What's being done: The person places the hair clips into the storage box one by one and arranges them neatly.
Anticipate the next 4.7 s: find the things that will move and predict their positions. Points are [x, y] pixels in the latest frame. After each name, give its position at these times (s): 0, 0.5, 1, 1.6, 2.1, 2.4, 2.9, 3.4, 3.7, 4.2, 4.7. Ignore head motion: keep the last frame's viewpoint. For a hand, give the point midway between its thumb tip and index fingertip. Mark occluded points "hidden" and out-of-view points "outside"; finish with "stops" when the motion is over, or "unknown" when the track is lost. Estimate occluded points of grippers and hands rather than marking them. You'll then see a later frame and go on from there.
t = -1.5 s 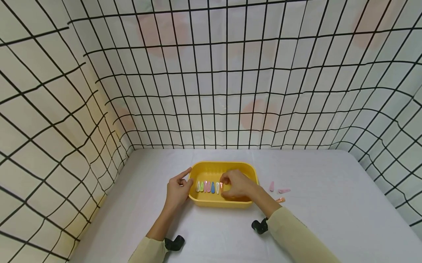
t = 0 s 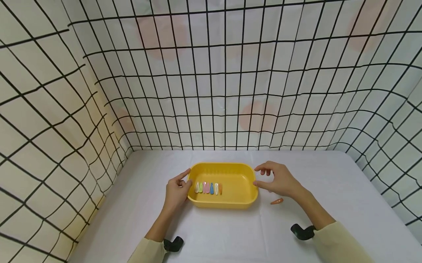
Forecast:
pink hair clip: [282, 192] [282, 192] [282, 192] [282, 192] [284, 191] [283, 191] [284, 191] [284, 189] [284, 187] [277, 180] [262, 177]
right hand: [257, 178] [279, 181] [285, 189] [288, 192] [286, 190] [285, 192] [285, 193] [287, 190] [285, 187] [279, 182] [265, 178]

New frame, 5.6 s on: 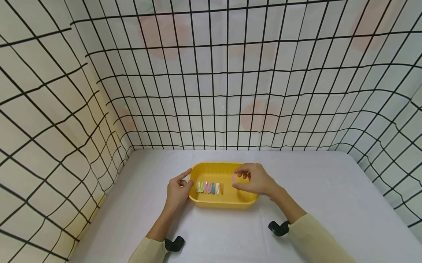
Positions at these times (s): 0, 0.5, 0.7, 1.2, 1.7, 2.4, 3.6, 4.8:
pink hair clip: [234, 179] [226, 181] [224, 183] [226, 188] stops
right hand: [237, 180] [229, 182] [227, 184] [228, 189] [228, 190] [228, 182] [277, 184] [274, 187]

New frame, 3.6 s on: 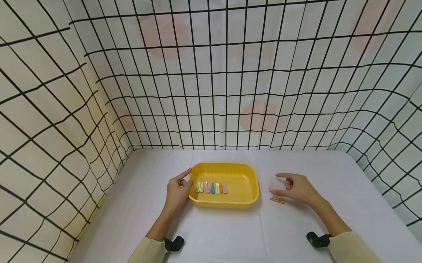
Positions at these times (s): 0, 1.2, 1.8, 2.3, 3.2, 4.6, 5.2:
pink hair clip: [271, 187] [271, 186] [271, 185] [274, 185] [271, 178] [231, 177] [228, 180]
right hand: [277, 183] [273, 186] [273, 186] [276, 186] [272, 179] [233, 178] [230, 181]

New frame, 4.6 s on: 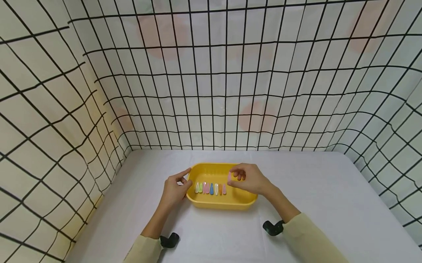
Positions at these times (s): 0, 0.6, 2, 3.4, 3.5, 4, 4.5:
pink hair clip: [229, 178] [227, 181] [227, 189] stops
right hand: [232, 178] [229, 182] [231, 190] [272, 184] [275, 185] [286, 192] [283, 198]

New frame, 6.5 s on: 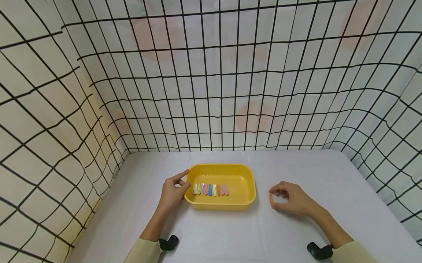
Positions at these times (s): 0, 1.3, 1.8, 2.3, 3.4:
orange hair clip: [271, 199] [265, 177] [251, 174] [236, 177] [231, 187]
right hand: [273, 199] [267, 178] [253, 174] [238, 178] [233, 188]

